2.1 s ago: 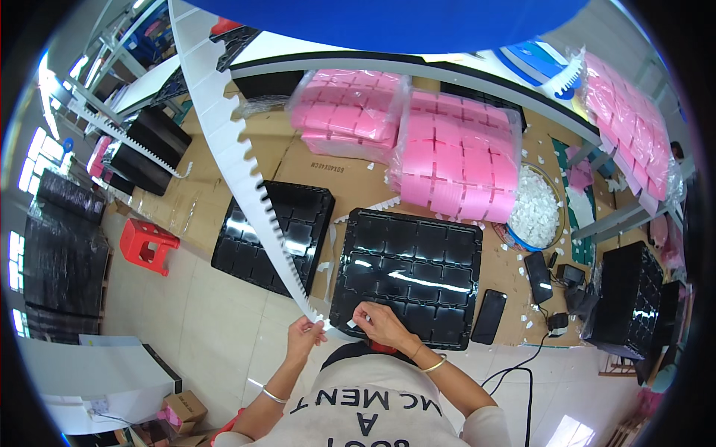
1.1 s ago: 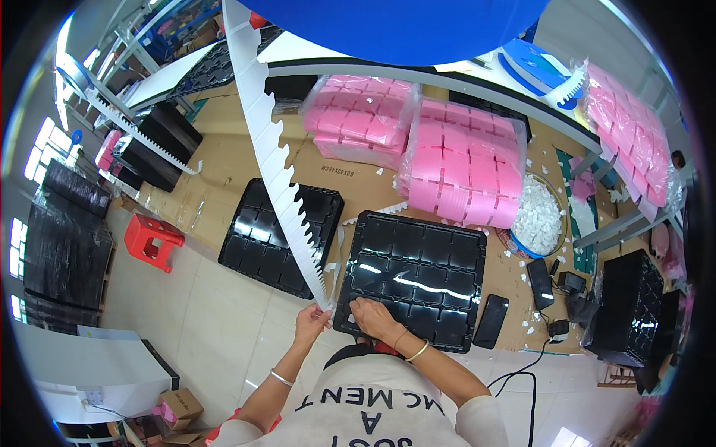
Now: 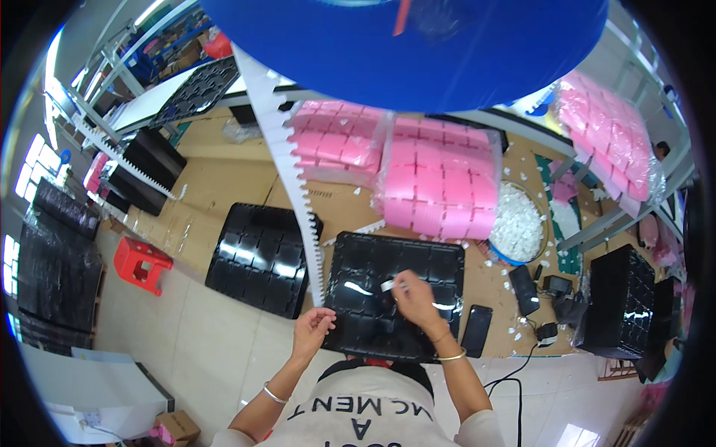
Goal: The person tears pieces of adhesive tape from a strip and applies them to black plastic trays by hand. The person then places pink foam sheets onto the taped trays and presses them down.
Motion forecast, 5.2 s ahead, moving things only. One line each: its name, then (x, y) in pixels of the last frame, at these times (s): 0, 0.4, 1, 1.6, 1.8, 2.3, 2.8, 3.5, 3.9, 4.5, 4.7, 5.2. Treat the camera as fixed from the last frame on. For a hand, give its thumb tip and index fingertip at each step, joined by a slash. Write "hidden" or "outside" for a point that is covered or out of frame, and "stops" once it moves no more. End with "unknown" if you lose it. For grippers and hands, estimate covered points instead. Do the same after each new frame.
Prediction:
pink foam sheet: (440, 181) (440, 181) (440, 181) (440, 187) (437, 188) (432, 223) (391, 293) (397, 299) stops
left hand: (330, 316)/(333, 313) (370, 245)/(366, 235) (385, 226)/(383, 226) (381, 218)/(380, 216) (373, 218)/(369, 212) (357, 244)/(355, 235) (323, 325)/(324, 319) (331, 335)/(332, 329) (347, 326)/(347, 312) (351, 251)/(328, 247) (345, 248)/(328, 246) (340, 296)/(320, 284)
right hand: (399, 285)/(401, 284) (520, 220)/(524, 216) (496, 237)/(497, 235) (479, 234)/(485, 228) (477, 237)/(484, 237) (469, 262)/(474, 262) (432, 341)/(432, 345) (440, 342)/(441, 344) (450, 324)/(467, 311) (446, 263)/(465, 259) (451, 261)/(463, 258) (443, 324)/(464, 314)

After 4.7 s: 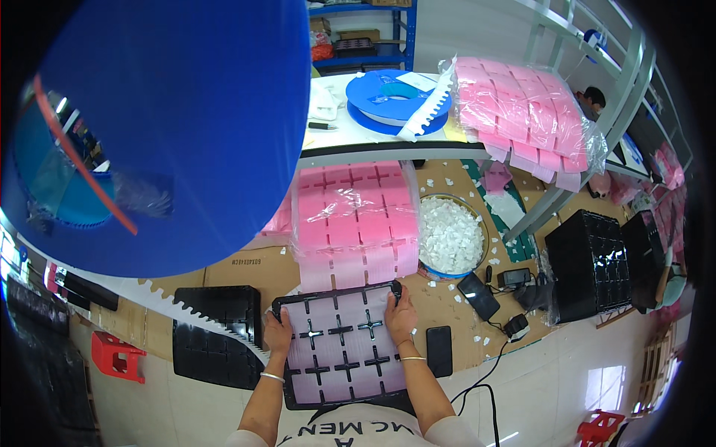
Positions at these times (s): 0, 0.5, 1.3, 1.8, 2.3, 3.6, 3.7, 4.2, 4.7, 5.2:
long white serrated tape strip: (173, 310) (173, 310) (173, 310) (173, 310) (173, 310) (173, 310) (173, 310) (188, 301) (183, 298) (203, 295)
black plastic tray: (341, 345) (346, 345) (344, 345) (342, 352) (176, 385) (216, 337) stops
left hand: (285, 310)/(270, 311) (293, 357)/(274, 349) (304, 397)/(284, 369) (306, 413)/(293, 383) (180, 430)/(171, 417) (238, 374)/(217, 385) (244, 369)/(215, 368) (276, 366)/(279, 366) (278, 384)/(278, 385) (286, 414)/(283, 417)
right hand: (391, 294)/(403, 286) (401, 357)/(422, 339) (409, 386)/(419, 356) (406, 401)/(410, 373) (359, 383)/(351, 372) (341, 380)/(336, 375) (348, 378)/(343, 374) (304, 376)/(301, 368) (294, 365)/(294, 361) (297, 309)/(296, 308)

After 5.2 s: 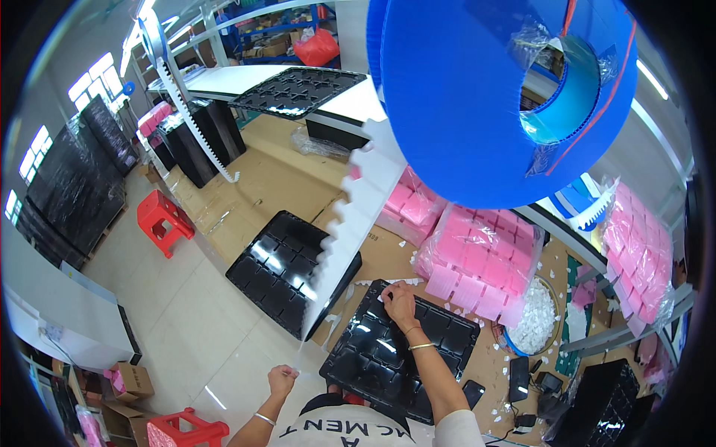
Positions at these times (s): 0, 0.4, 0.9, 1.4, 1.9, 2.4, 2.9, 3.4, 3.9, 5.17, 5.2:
long white serrated tape strip: (349, 235) (378, 254) (383, 254) (377, 245) stops
short white serrated tape strip: hidden hidden hidden hidden (342, 312) (349, 306) (356, 296) (392, 339) (394, 363) (409, 356) (408, 357)
left hand: (298, 373)/(293, 373) (323, 376)/(320, 371) (302, 353)/(299, 351) (348, 312)/(351, 305) (369, 281)/(372, 272) (363, 277)/(365, 275) (345, 291)/(348, 287) (372, 373)/(373, 367) (390, 330)/(389, 326) (380, 342)/(380, 344) (375, 339)/(376, 341)
right hand: (385, 296)/(387, 295) (386, 293)/(387, 290) (384, 292)/(385, 289) (386, 292)/(386, 288) (375, 335)/(378, 334) (419, 351)/(413, 350) (401, 358)/(396, 354) (385, 348)/(377, 348) (386, 373)/(375, 372) (391, 350)/(392, 347) (389, 349)/(390, 346)

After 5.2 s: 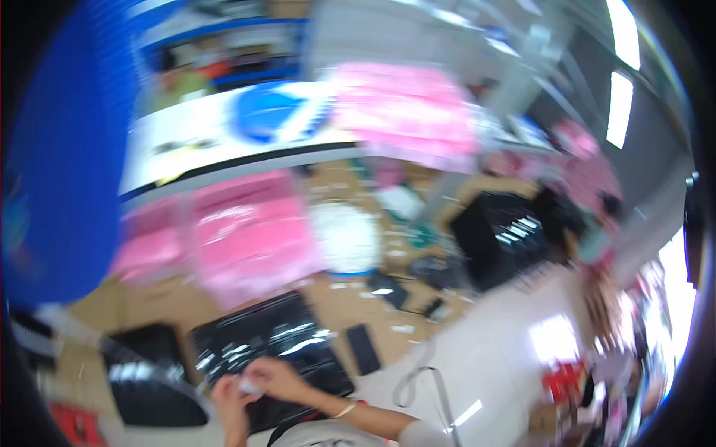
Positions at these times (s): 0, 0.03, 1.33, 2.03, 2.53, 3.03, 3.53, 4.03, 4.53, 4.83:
short white serrated tape strip: (248, 387) (248, 388) outside (229, 421) (231, 412) (226, 412) (222, 415) (214, 443) outside (223, 439)
left hand: (237, 380)/(239, 381) (232, 381)/(235, 381) outside (236, 413)/(239, 416) (233, 404)/(237, 409) (229, 402)/(233, 405) (225, 404)/(231, 405) (211, 440)/(216, 441) outside (231, 431)/(234, 431)
right hand: (251, 378)/(250, 374) (247, 380)/(247, 375) (286, 305)/(285, 304) (288, 302)/(287, 300) (288, 304)/(286, 301) (289, 316)/(287, 314) (252, 401)/(251, 403) (240, 418)/(241, 415) (245, 413)/(245, 412) (246, 413)/(246, 411)

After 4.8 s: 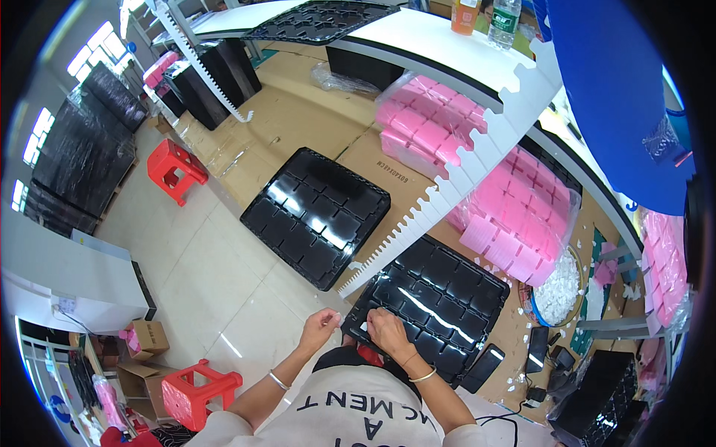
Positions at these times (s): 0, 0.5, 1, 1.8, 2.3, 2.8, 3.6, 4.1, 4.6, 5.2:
short white serrated tape strip: (338, 321) (327, 308) (363, 318) (319, 303) (348, 308) (360, 318) (335, 304) (330, 307) (326, 297) (399, 186)
left hand: (337, 316)/(337, 317) (324, 302)/(325, 305) (357, 300)/(358, 306) (316, 289)/(315, 293) (342, 290)/(342, 294) (352, 298)/(354, 304) (328, 287)/(330, 292) (322, 290)/(323, 295) (318, 274)/(317, 280) (408, 135)/(407, 140)
right hand: (371, 321)/(372, 319) (376, 323)/(378, 323) (381, 326)/(379, 323) (452, 368)/(454, 369) (441, 355)/(442, 354) (379, 327)/(377, 323) (439, 368)/(440, 367) (449, 367)/(451, 365) stops

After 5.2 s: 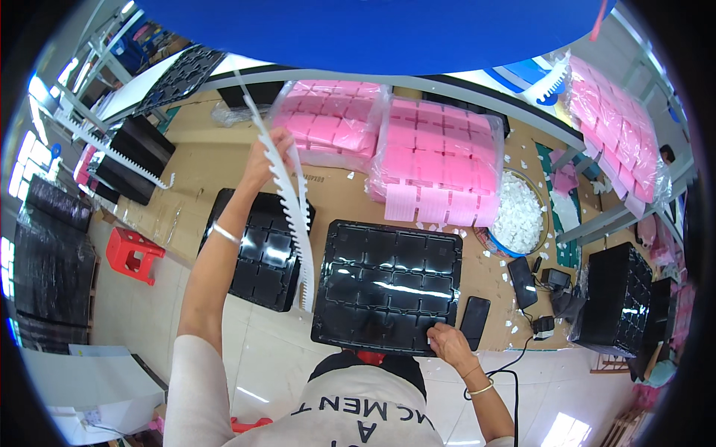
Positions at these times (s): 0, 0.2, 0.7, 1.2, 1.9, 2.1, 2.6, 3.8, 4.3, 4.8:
pink foam sheet: (441, 163) (441, 163) (441, 163) (441, 163) (443, 173) (443, 176) (400, 258) (390, 288) stops
short white serrated tape strip: (301, 190) (301, 190) (265, 260) (299, 210) (324, 213) stops
left hand: (290, 141)/(292, 145) (301, 131)/(300, 122) (226, 264)/(221, 255) (301, 186)/(302, 171) (377, 223)/(381, 217) (381, 221)/(383, 220) (330, 300)/(328, 304) (295, 319)/(299, 319) (331, 315)/(324, 296) (345, 242)/(323, 235)
right hand: (433, 340)/(434, 336) (430, 339)/(430, 334) (441, 325)/(441, 324) (496, 225)/(501, 217) (484, 217)/(487, 213) (482, 224)/(491, 221) (442, 314)/(455, 305) (442, 340)/(454, 328) (445, 269)/(469, 256) (442, 247)/(460, 241)

